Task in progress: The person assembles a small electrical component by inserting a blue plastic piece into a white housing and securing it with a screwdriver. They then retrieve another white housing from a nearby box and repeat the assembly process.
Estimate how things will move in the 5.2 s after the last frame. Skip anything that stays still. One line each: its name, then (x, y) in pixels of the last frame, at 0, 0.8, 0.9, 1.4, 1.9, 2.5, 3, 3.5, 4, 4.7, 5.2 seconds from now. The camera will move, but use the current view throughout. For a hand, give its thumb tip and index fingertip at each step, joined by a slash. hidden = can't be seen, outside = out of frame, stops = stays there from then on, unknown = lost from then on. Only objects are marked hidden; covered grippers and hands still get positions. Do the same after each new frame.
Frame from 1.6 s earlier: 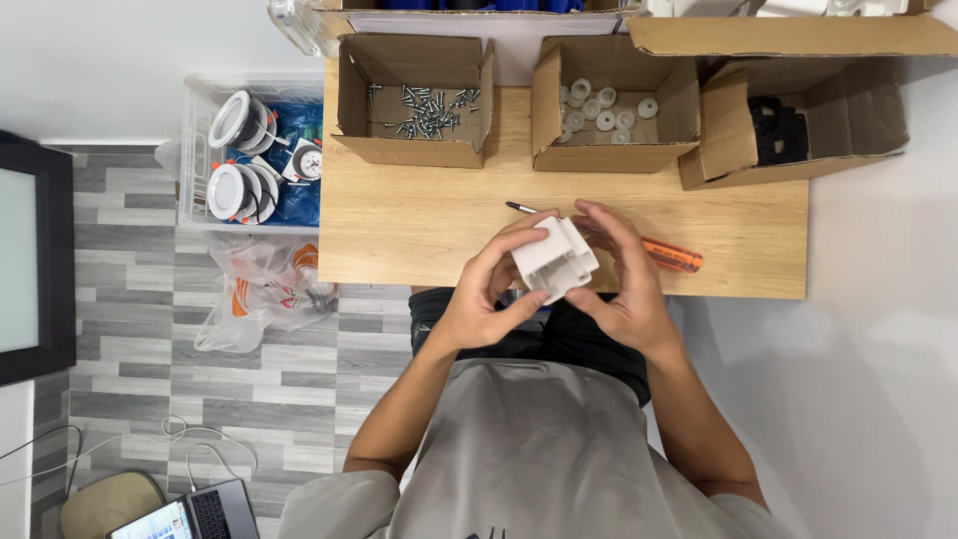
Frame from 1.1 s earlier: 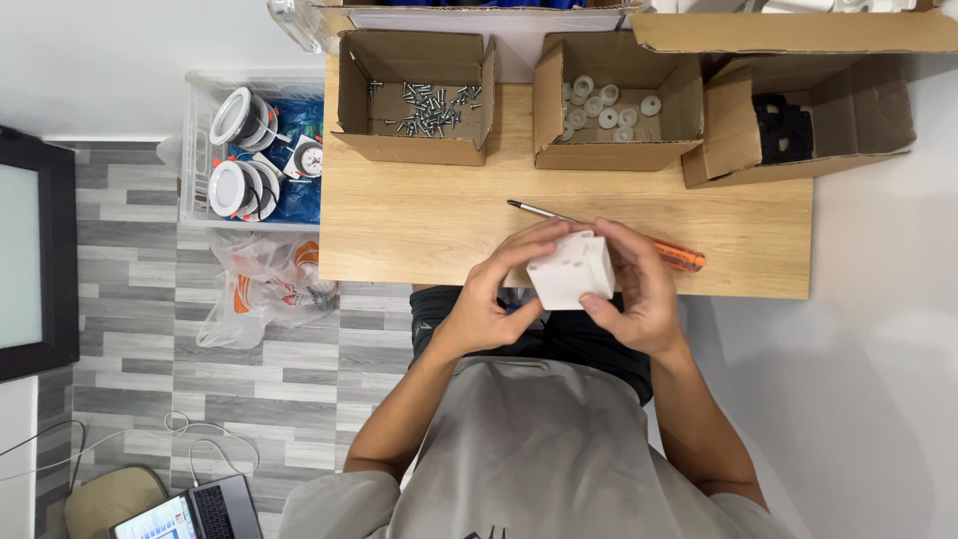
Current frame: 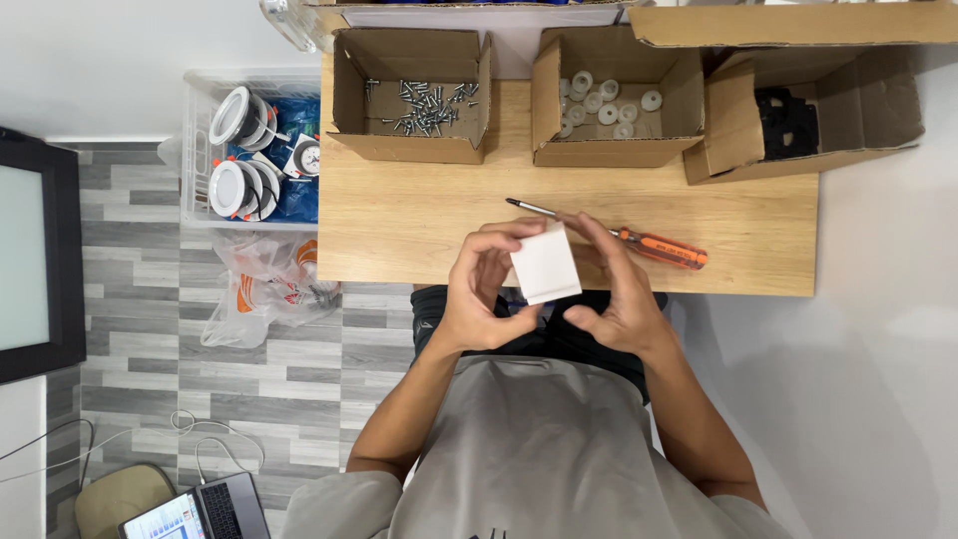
empty white plastic housing: (545, 264) (555, 248) (557, 249) (581, 240) outside outside outside outside outside hidden hidden
left hand: (553, 303)/(520, 251) (550, 275)/(541, 213) (547, 279)/(539, 210) (555, 262)/(550, 213) (544, 249)/(550, 223) (544, 252)/(551, 234) (545, 253)/(556, 236) (549, 256)/(553, 242) (552, 259)/(542, 273) (597, 274)/(566, 277) (499, 86)/(505, 94)
right hand: (562, 311)/(582, 217) (553, 275)/(576, 237) (554, 281)/(583, 232) (590, 264)/(611, 218) outside outside outside (539, 255)/(536, 240) (537, 254)/(535, 245) (665, 277)/(662, 282) (705, 317)/(698, 323)

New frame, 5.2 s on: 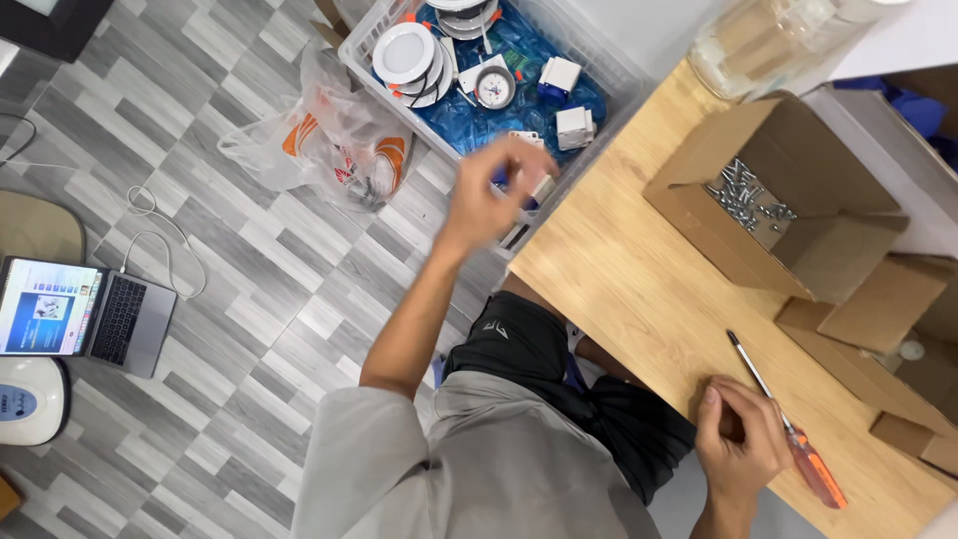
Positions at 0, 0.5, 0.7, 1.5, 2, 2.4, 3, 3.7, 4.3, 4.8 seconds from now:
white socket housing with blue cover: (525, 147) (517, 152) (515, 155) (492, 242) (560, 380) (549, 381) (556, 369) (551, 364) (556, 360) (559, 358)
left hand: (544, 166)/(546, 171) (536, 165)/(529, 139) (527, 171)/(524, 147) (514, 248)/(486, 194) (576, 360)/(562, 313) (568, 357)/(557, 317) (568, 354)/(560, 316) (566, 356)/(555, 318) (565, 354)/(554, 316) (563, 357)/(548, 307)
right hand: (719, 383)/(712, 388) (704, 381)/(700, 386) (698, 378)/(697, 383) (627, 343)/(628, 347) (562, 334)/(567, 323) (538, 332)/(539, 321) (539, 342)/(539, 323) (557, 339)/(538, 337) (543, 344)/(534, 325) (544, 345)/(535, 320)

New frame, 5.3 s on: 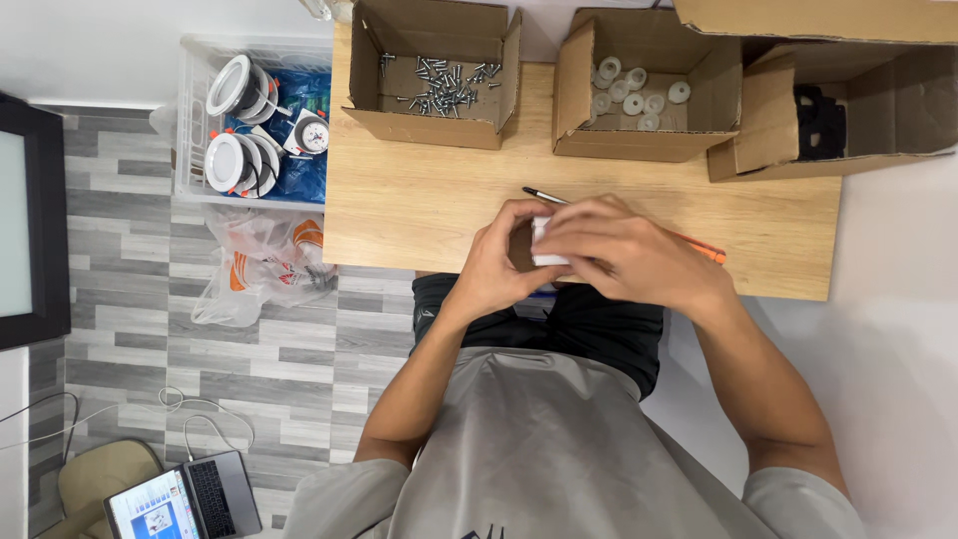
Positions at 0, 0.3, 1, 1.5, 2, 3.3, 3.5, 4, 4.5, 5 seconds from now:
small round white cap: hidden hidden hidden (620, 213) hidden (628, 72) stops
orange-handled screwdriver: (635, 228) (635, 228) (635, 228) (635, 228) (635, 228) (635, 228) (632, 230) (717, 236) (717, 271) (708, 266)
left hand: (569, 271)/(549, 210) (564, 272)/(549, 212) (571, 273)/(553, 216) (574, 271)/(555, 215) (573, 272)/(554, 216) (575, 271)/(576, 216) (569, 267)/(581, 223) stops
right hand: (559, 251)/(533, 248) (557, 257)/(536, 248) (584, 238)/(565, 227) (608, 225)/(619, 203) (643, 169)/(650, 158) (672, 237)/(693, 208) (652, 257)/(668, 221) (760, 260)/(778, 246) (789, 272)/(793, 273) (783, 259)/(780, 269)

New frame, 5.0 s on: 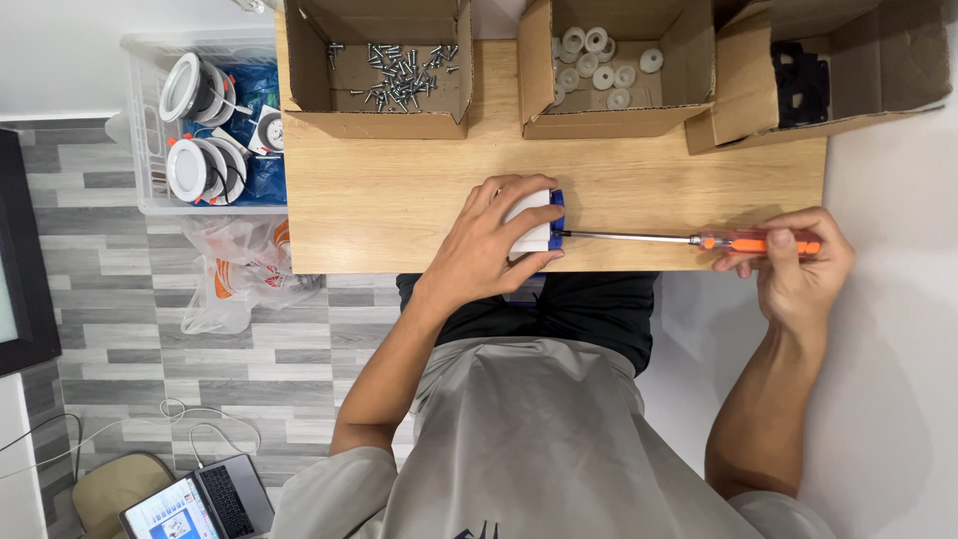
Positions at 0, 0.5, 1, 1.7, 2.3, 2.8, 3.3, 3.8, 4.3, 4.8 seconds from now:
right hand: (774, 228)/(770, 238) (750, 236)/(755, 235) (731, 251)/(753, 226) (741, 249)/(768, 225) (748, 227)/(744, 225) (743, 263)/(758, 214) (747, 248)/(757, 231) (750, 233)/(729, 220) (740, 256)/(752, 243) (761, 228)/(735, 234)

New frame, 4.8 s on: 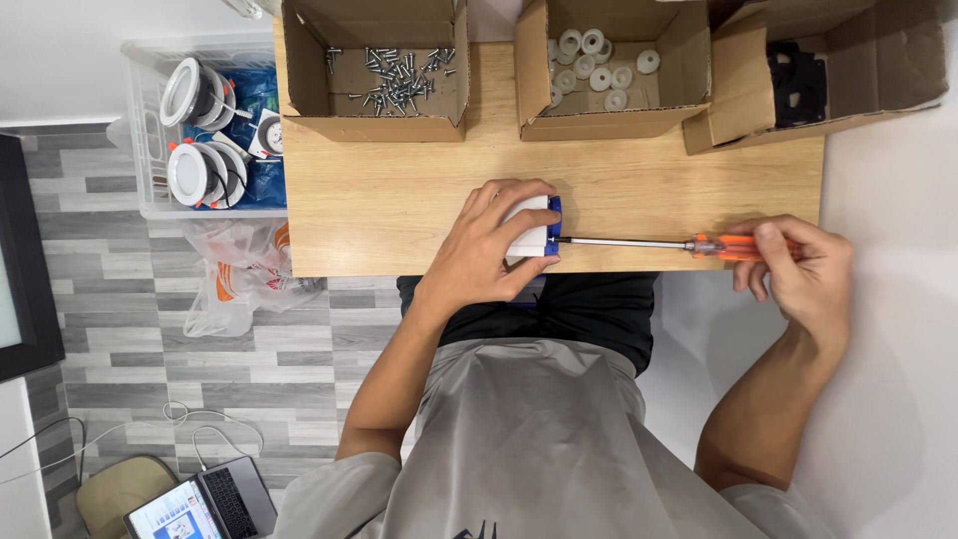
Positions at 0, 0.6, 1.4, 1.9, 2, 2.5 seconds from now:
orange-handled screwdriver: (690, 246) (695, 241) (694, 245) (698, 255) (708, 258) (681, 249)
right hand: (762, 227)/(736, 234) (749, 261)/(776, 233) (742, 276)/(765, 229) (743, 275)/(760, 263) (752, 277)/(772, 267) (732, 269)/(750, 261)

